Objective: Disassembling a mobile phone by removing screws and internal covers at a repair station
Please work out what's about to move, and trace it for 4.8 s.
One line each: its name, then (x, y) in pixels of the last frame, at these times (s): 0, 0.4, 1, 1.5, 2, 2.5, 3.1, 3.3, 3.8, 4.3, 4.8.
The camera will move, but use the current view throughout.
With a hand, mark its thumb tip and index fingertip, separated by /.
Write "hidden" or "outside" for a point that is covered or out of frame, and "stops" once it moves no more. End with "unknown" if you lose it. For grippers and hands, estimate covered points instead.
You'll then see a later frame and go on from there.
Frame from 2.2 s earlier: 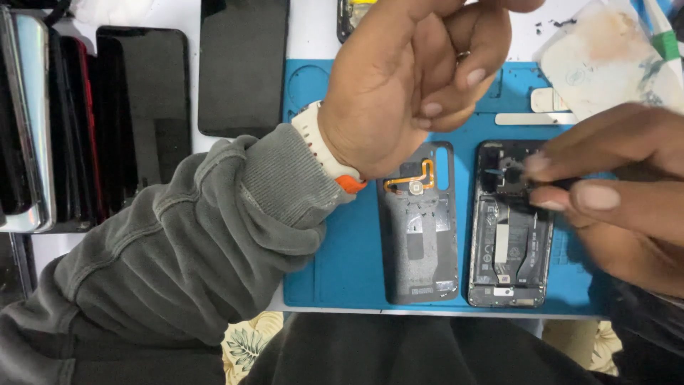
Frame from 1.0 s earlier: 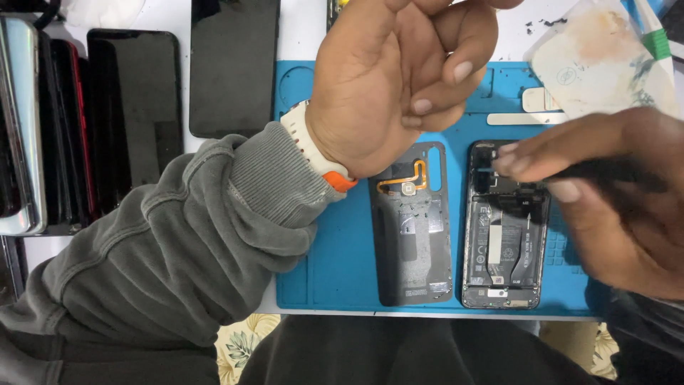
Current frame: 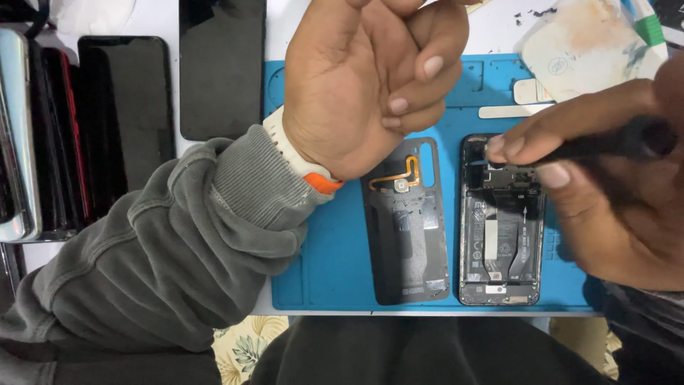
black and yellow precision screwdriver: (572, 150) (573, 142) (570, 150) (542, 174) (544, 169) (507, 172) (461, 179) (458, 184) (464, 171) (481, 177) (457, 184)
left hand: outside outside outside/(466, 16) outside/(465, 12) outside/(466, 13) outside/(474, 4) outside outside outside outside outside
right hand: (549, 167)/(548, 109) (556, 145)/(539, 120) (559, 169)/(625, 55) (525, 211)/(529, 178) (529, 182)/(538, 166) (494, 170)/(493, 143) (467, 186)/(496, 173) (468, 185)/(498, 178) (477, 179)/(498, 166) (487, 187)/(476, 163) (464, 202)/(496, 178)

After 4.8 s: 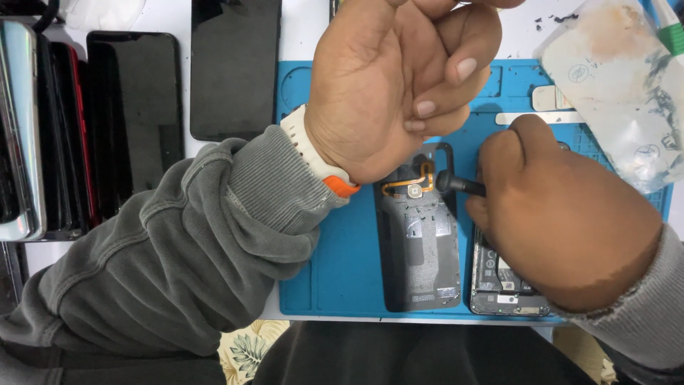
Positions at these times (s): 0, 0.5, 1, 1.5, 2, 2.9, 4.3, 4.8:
black and yellow precision screwdriver: (470, 187) (516, 173) (532, 191) (488, 227) (659, 172) (588, 198) hidden hidden
left hand: outside outside outside/(499, 2) outside/(494, 11) outside/(490, 6) outside/(488, 3) outside/(488, 9) outside/(482, 13)
right hand: (477, 206)/(511, 181) (529, 196)/(520, 169) (517, 196)/(494, 172) (505, 218)/(468, 204) (614, 190)/(584, 178) (577, 226)/(602, 148) unknown

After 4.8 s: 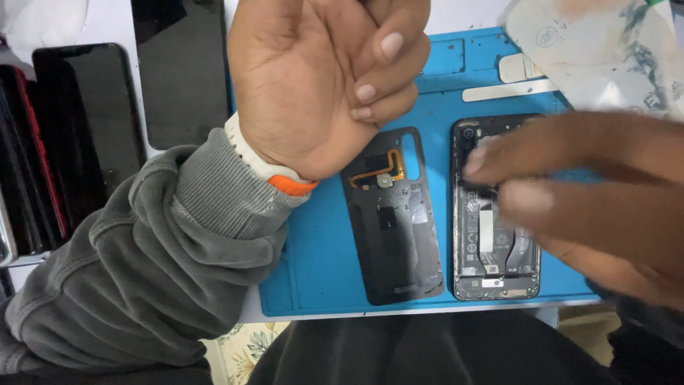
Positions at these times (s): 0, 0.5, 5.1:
black and yellow precision screwdriver: hidden (532, 211) (611, 107)
left hand: outside outside (469, 149)/(463, 166)

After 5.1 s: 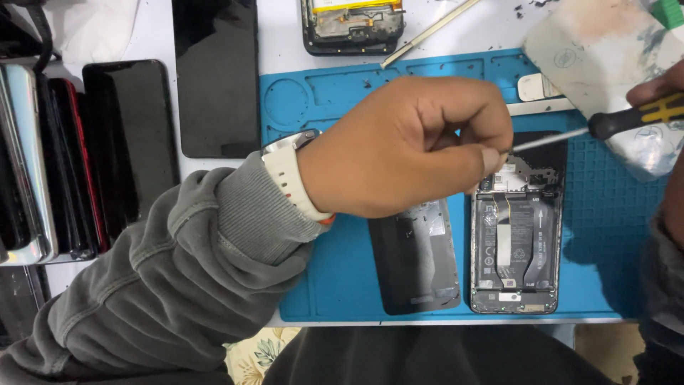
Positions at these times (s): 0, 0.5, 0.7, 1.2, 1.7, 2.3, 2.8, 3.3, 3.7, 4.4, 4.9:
black and yellow precision screwdriver: (631, 119) (618, 117) (611, 115) (583, 111) (574, 125) (575, 145) (565, 132) (587, 141) (587, 132) (590, 136) (568, 151)
left hand: (491, 152)/(485, 169) (467, 101)/(471, 119) (475, 75)/(479, 121) (476, 62)/(479, 70) (474, 62)/(480, 60) (479, 61)/(483, 62) (477, 63)/(481, 64) (478, 64)/(483, 67) (481, 68)/(485, 71) (481, 75)/(484, 76) (483, 73)/(479, 86)

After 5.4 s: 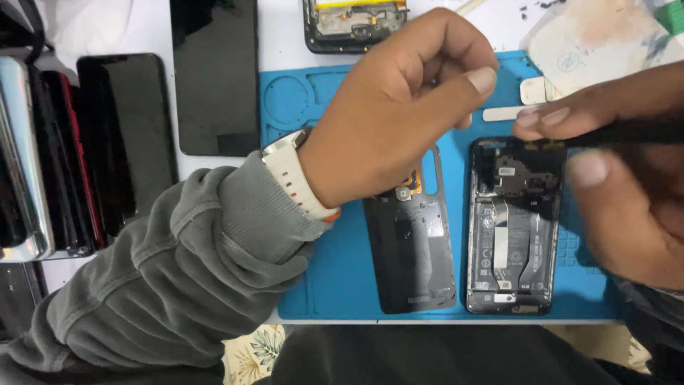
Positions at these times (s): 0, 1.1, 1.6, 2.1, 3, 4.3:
black and yellow precision screwdriver: (588, 138) hidden hidden (608, 170) (590, 179) (618, 199)
left hand: (483, 79)/(487, 77) (513, 136)/(490, 149) (437, 256)/(413, 251) (470, 183)/(454, 183) (476, 128)/(478, 137) (475, 138)/(465, 149)

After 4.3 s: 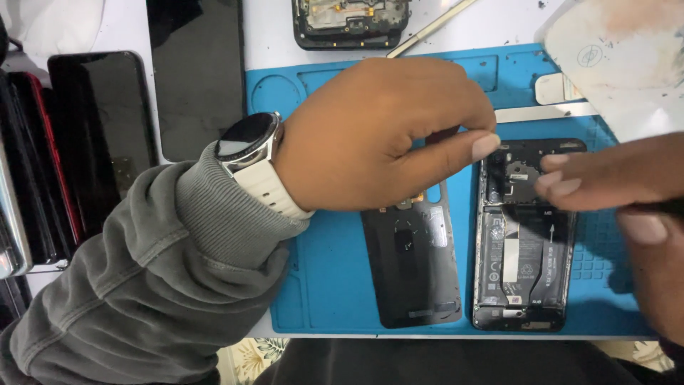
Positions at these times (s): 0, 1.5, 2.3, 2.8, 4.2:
black and yellow precision screwdriver: (647, 207) (669, 194) (668, 197) (654, 222) (652, 222)
right hand: (624, 200)/(564, 186) (649, 181)/(599, 171) (639, 187)/(594, 170) (631, 225)/(577, 194) (608, 239)/(576, 195)

